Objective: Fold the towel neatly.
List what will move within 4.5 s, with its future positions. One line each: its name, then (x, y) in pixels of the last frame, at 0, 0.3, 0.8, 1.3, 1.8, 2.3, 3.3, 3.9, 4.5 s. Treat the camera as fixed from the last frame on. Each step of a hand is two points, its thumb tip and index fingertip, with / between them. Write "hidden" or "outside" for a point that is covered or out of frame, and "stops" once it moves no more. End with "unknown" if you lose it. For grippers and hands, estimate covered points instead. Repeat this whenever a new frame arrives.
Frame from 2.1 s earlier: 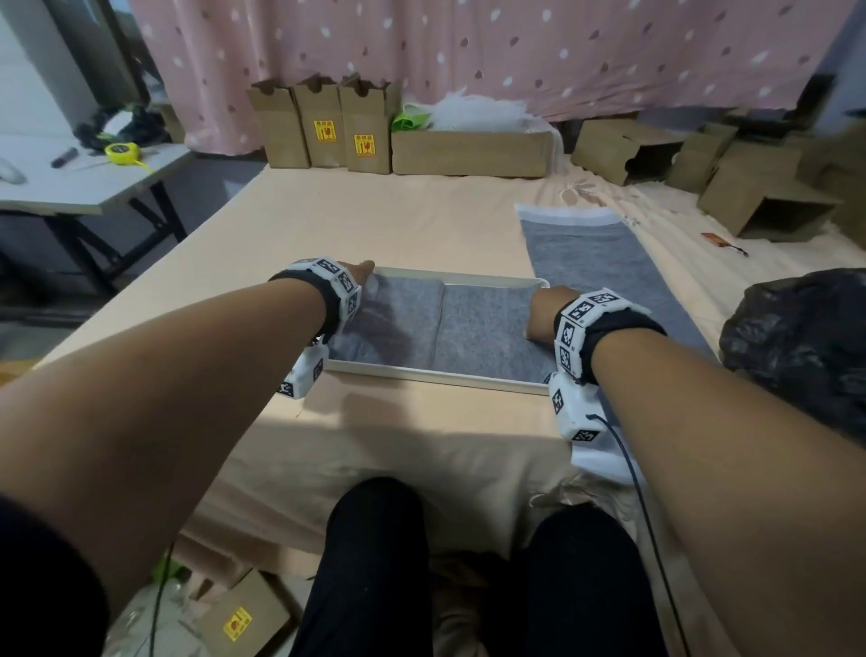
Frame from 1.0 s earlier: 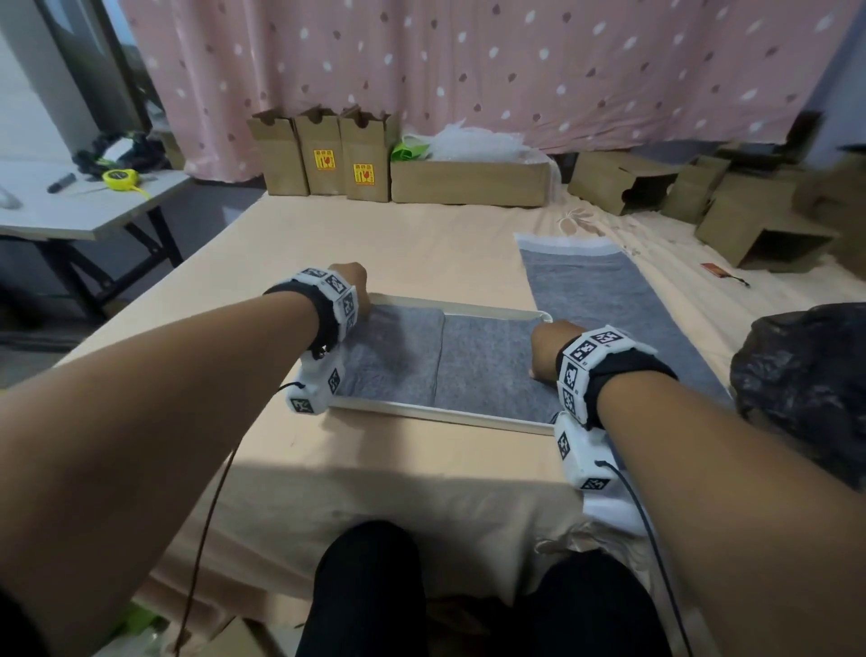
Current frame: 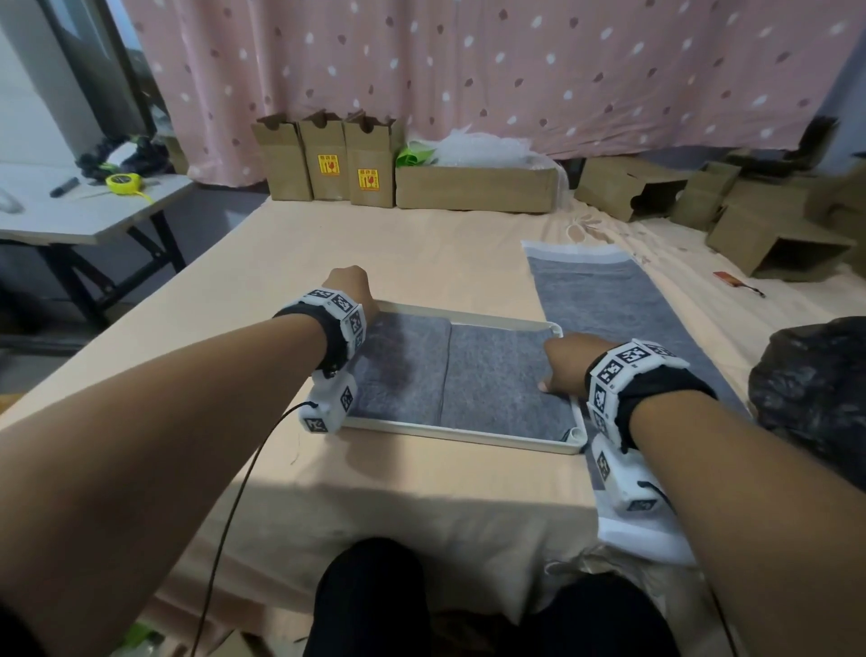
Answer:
gray and white striped towel: (448, 373) (448, 373) (448, 372) (459, 362) (496, 370) (516, 378) (488, 369) (450, 364) (442, 365)
left hand: (359, 305)/(357, 312) (367, 307)/(364, 314) (391, 288)/(390, 295) (433, 266)/(435, 270) (483, 280)/(482, 287) (489, 318)/(485, 322) (447, 354)/(439, 355) (414, 366)/(399, 362) (419, 367)/(410, 359)
right hand: (539, 382)/(561, 373) (541, 380)/(559, 377) (531, 355)/(535, 358) (429, 289)/(454, 315) (505, 373)/(524, 362) (552, 393)/(564, 379) (522, 371)/(537, 359) (494, 378)/(501, 384) (454, 383)/(465, 375)

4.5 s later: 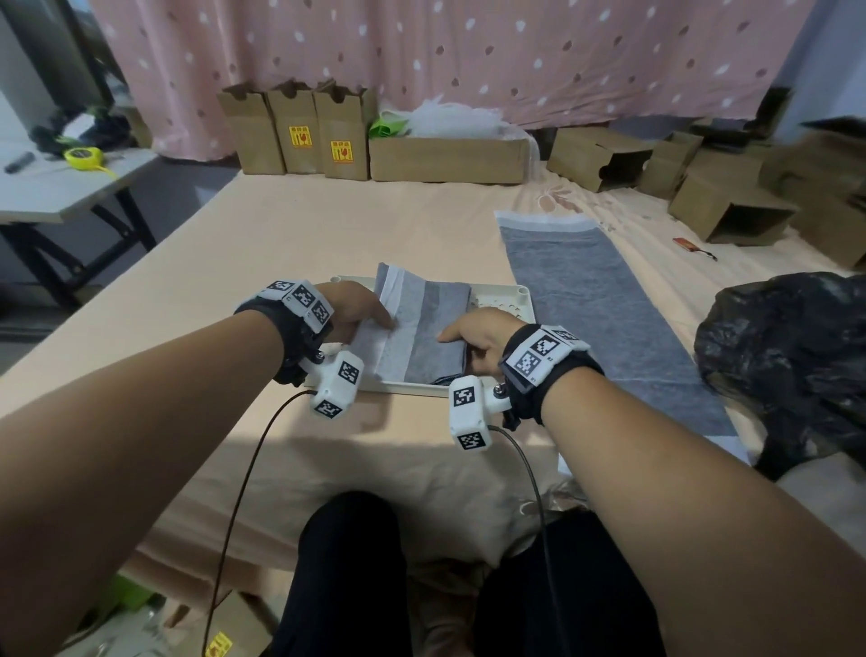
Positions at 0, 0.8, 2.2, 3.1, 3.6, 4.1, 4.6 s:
gray and white striped towel: (418, 329) (428, 307) (428, 275) (430, 298) (426, 285) stops
left hand: (396, 331)/(388, 325) (403, 302)/(412, 302) (391, 290)/(407, 273) (403, 279)/(412, 293) (388, 293)/(392, 274) (404, 297)/(402, 277) (403, 288)/(398, 280)
right hand: (430, 345)/(440, 338) (456, 295)/(448, 294) (473, 306)/(464, 283) (479, 298)/(474, 287) (462, 308)/(461, 285) (461, 301)/(462, 284) (451, 303)/(455, 277)

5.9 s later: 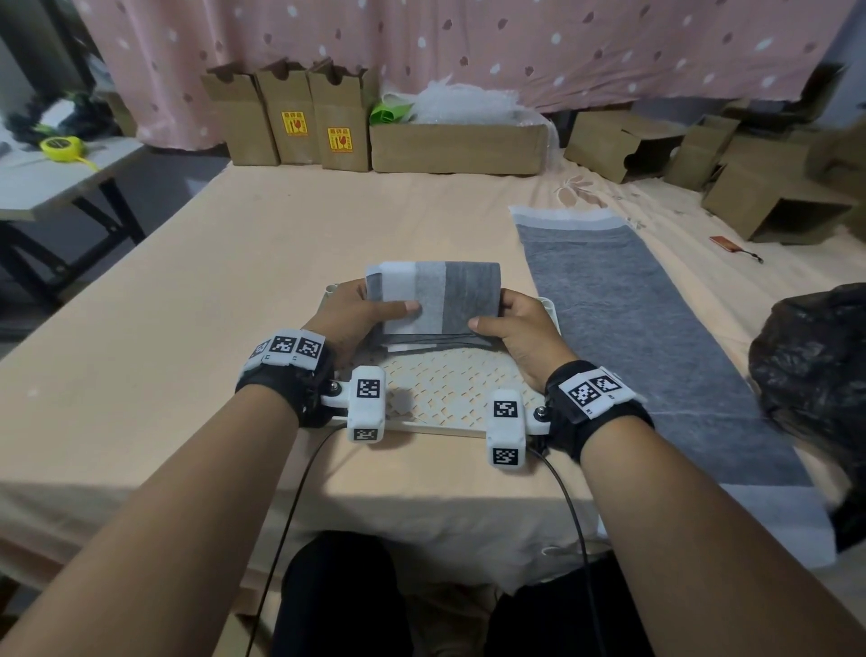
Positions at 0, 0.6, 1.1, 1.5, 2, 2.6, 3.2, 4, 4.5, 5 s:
gray and white striped towel: (436, 301) (440, 324) (438, 331) stops
left hand: (421, 308)/(410, 301) (415, 295)/(415, 303) (414, 300)/(412, 309) (405, 288)/(410, 304) (417, 312)/(424, 310) (407, 302)/(414, 296) (422, 318)/(425, 310) stops
right hand: (471, 325)/(471, 303) (472, 317)/(478, 297) (479, 295)/(473, 306) (485, 297)/(477, 306) (471, 303)/(470, 295) (471, 315)/(472, 300) (472, 315)/(473, 300) (468, 323)/(469, 304) (468, 325)/(468, 308) (462, 322)/(467, 306)

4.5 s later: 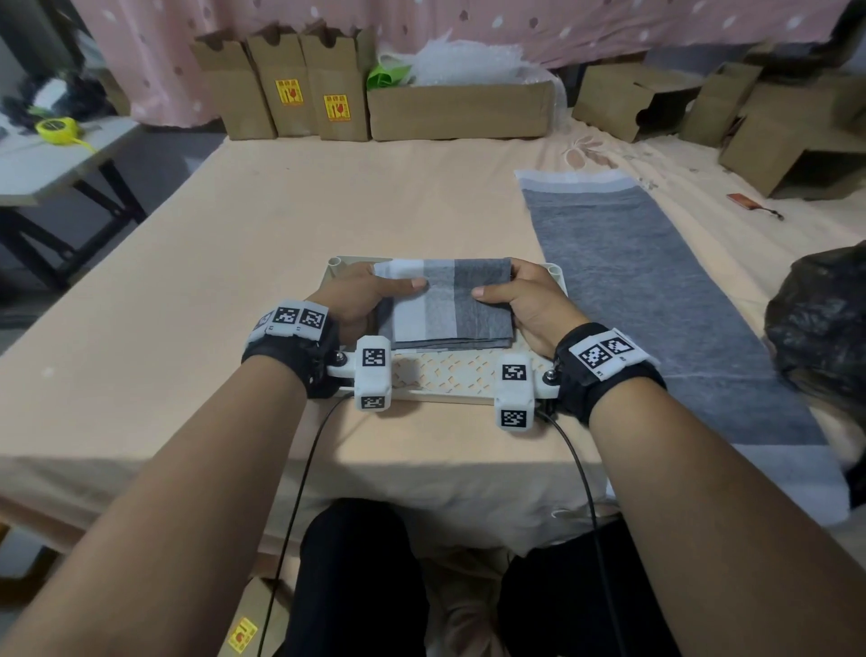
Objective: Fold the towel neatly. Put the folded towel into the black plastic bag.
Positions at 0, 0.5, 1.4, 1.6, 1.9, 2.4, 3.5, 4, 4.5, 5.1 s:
gray and white striped towel: (445, 301) (445, 302) (448, 306) (448, 299) (477, 277) (750, 344) outside outside outside hidden
black plastic bag: (821, 325) (821, 325) (821, 325) (821, 325) (821, 325) (821, 325) (844, 285) (832, 286) (829, 306) (795, 308)
left hand: (425, 289)/(429, 283) (427, 291)/(429, 284) (424, 275)/(423, 281) (422, 271)/(427, 276) (444, 246)/(446, 251) (731, 297)/(699, 298) outside outside outside outside
right hand: (473, 294)/(473, 276) (467, 290)/(472, 274) (476, 268)/(474, 274) (475, 260)/(473, 268) (506, 248)/(505, 253) (792, 346)/(789, 341) outside unknown

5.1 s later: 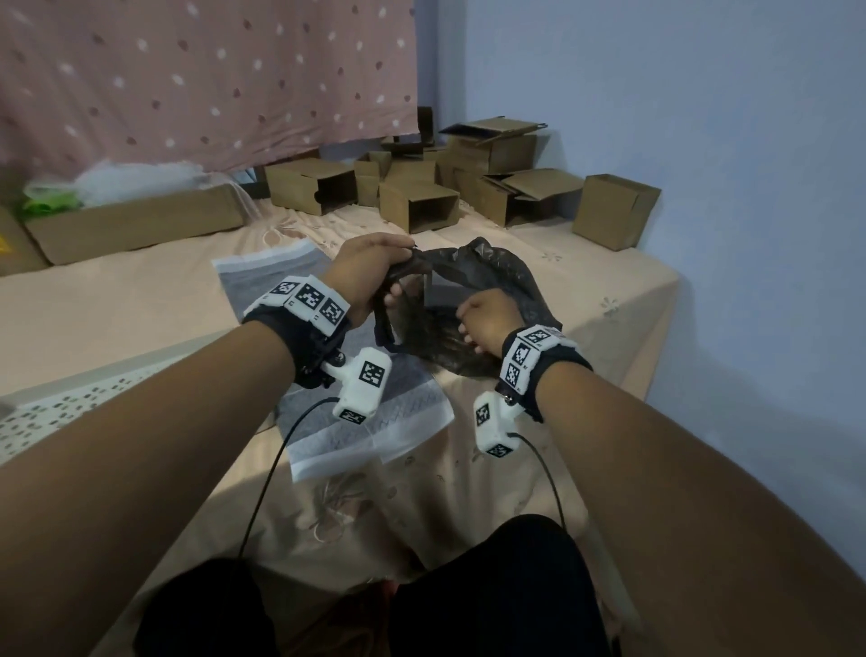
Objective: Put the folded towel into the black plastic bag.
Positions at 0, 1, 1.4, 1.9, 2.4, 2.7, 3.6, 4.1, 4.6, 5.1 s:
black plastic bag: (467, 298) (481, 299) (466, 296) (466, 302) (464, 306) (470, 303) (471, 312) (472, 297) (463, 320) (458, 328)
left hand: (404, 254)/(412, 247) (415, 277)/(426, 278) (412, 267)/(429, 266) (451, 260)/(462, 253) (493, 301)/(479, 289) (468, 232)/(465, 245) (427, 253)/(428, 274) (437, 223)/(465, 231) (430, 259)/(428, 274) (433, 279)/(426, 290)
right hand: (468, 309)/(457, 321) (512, 367)/(519, 384) (503, 275)/(495, 278) (455, 284)/(463, 259) (492, 250)/(486, 259) (497, 269)/(495, 284) (484, 245)/(479, 255) (445, 213)/(440, 215) (438, 264)/(431, 266) (420, 255)/(425, 253)

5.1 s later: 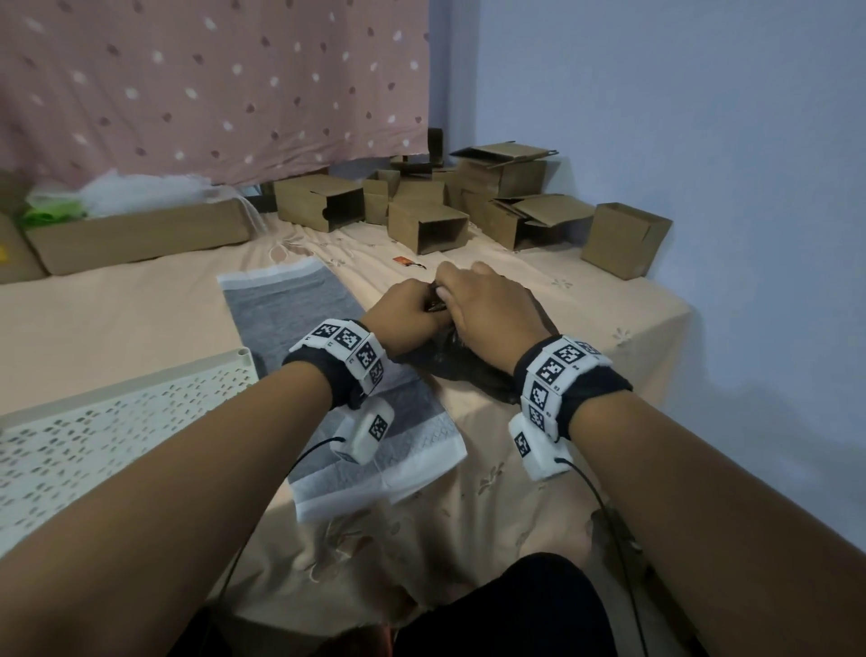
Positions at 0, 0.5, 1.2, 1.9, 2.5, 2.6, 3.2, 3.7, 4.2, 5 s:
black plastic bag: (463, 350) (468, 330) (471, 326) (470, 310) (466, 307) (459, 317) (460, 327) (474, 341) stops
left hand: (450, 310)/(442, 320) (430, 304)/(427, 292) (448, 301)/(442, 305) (344, 308)/(343, 317) (446, 306)/(410, 310) (430, 297)/(398, 298) (454, 335)/(446, 298) (473, 354)/(453, 311) (472, 357)/(459, 316) (468, 354)/(457, 317)
right hand: (441, 286)/(445, 284) (446, 308)/(436, 327) (461, 290)/(444, 302) (570, 317)/(567, 324) (474, 348)/(476, 358) (471, 335)/(466, 344) (456, 321)/(462, 274) (451, 313)/(454, 302) (455, 319)/(458, 319) (453, 320)/(455, 323)

